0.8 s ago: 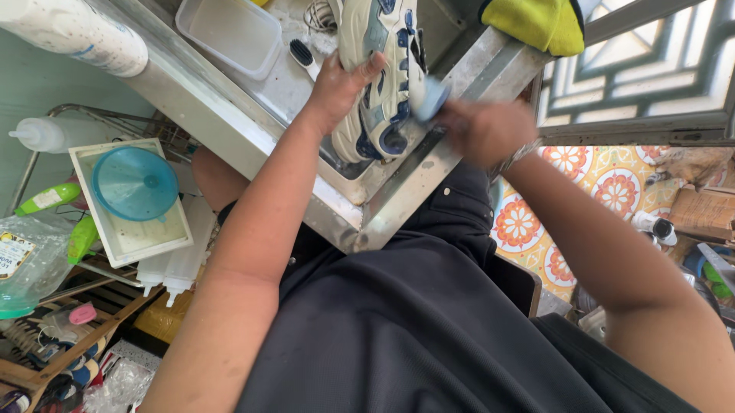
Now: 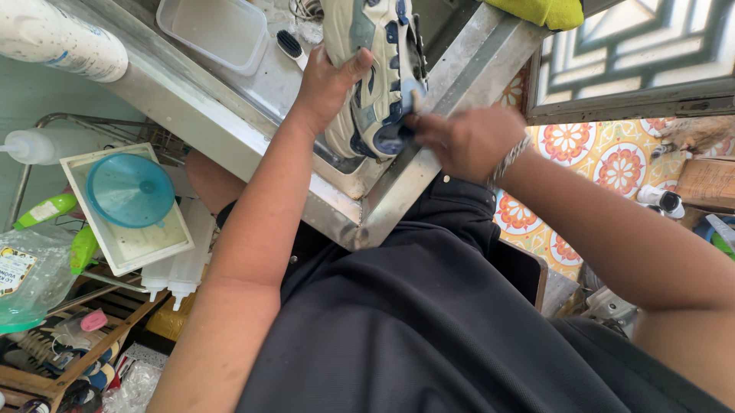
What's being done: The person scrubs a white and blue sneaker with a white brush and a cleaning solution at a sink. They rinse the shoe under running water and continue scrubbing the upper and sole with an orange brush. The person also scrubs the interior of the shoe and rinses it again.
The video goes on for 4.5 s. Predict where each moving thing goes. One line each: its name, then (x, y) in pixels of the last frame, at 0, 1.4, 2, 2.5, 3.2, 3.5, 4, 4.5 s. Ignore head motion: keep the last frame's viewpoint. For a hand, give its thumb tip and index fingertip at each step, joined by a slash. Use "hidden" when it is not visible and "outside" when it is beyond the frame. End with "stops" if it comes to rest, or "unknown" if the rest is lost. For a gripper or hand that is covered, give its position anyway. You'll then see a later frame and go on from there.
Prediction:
white and blue sneaker: (370, 75) (366, 79) (372, 86) (371, 82) (372, 80) (366, 75) (354, 60) (360, 61)
black-handled brush: hidden hidden (431, 87) (396, 125) (393, 126) (398, 102) (395, 100) (385, 71)
left hand: (367, 56)/(371, 48) (364, 57)/(364, 48) (367, 57)/(371, 52) (365, 63)/(371, 51) (371, 56)/(377, 52) (353, 32)/(360, 32) (312, 22)/(353, 20) (313, 17)/(357, 19)
right hand: (426, 144)/(415, 122) (413, 120)/(410, 96) (436, 99)/(436, 83) (415, 133)/(403, 114) (412, 135)/(401, 116) (413, 116)/(407, 92) (390, 88)/(388, 73) (380, 68)/(380, 56)

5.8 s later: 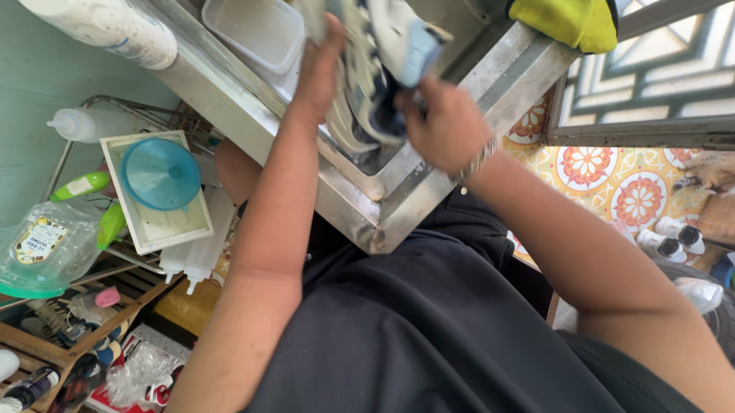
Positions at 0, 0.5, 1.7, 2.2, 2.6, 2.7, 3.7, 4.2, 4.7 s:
white and blue sneaker: (370, 63) (369, 72) outside outside outside outside outside outside outside
black-handled brush: (413, 101) hidden hidden (411, 52) stops
left hand: (329, 26)/(355, 19) (340, 37)/(354, 31) outside unknown
right hand: (407, 106)/(405, 94) (419, 84)/(426, 76) outside outside outside outside outside outside outside/(392, 2)

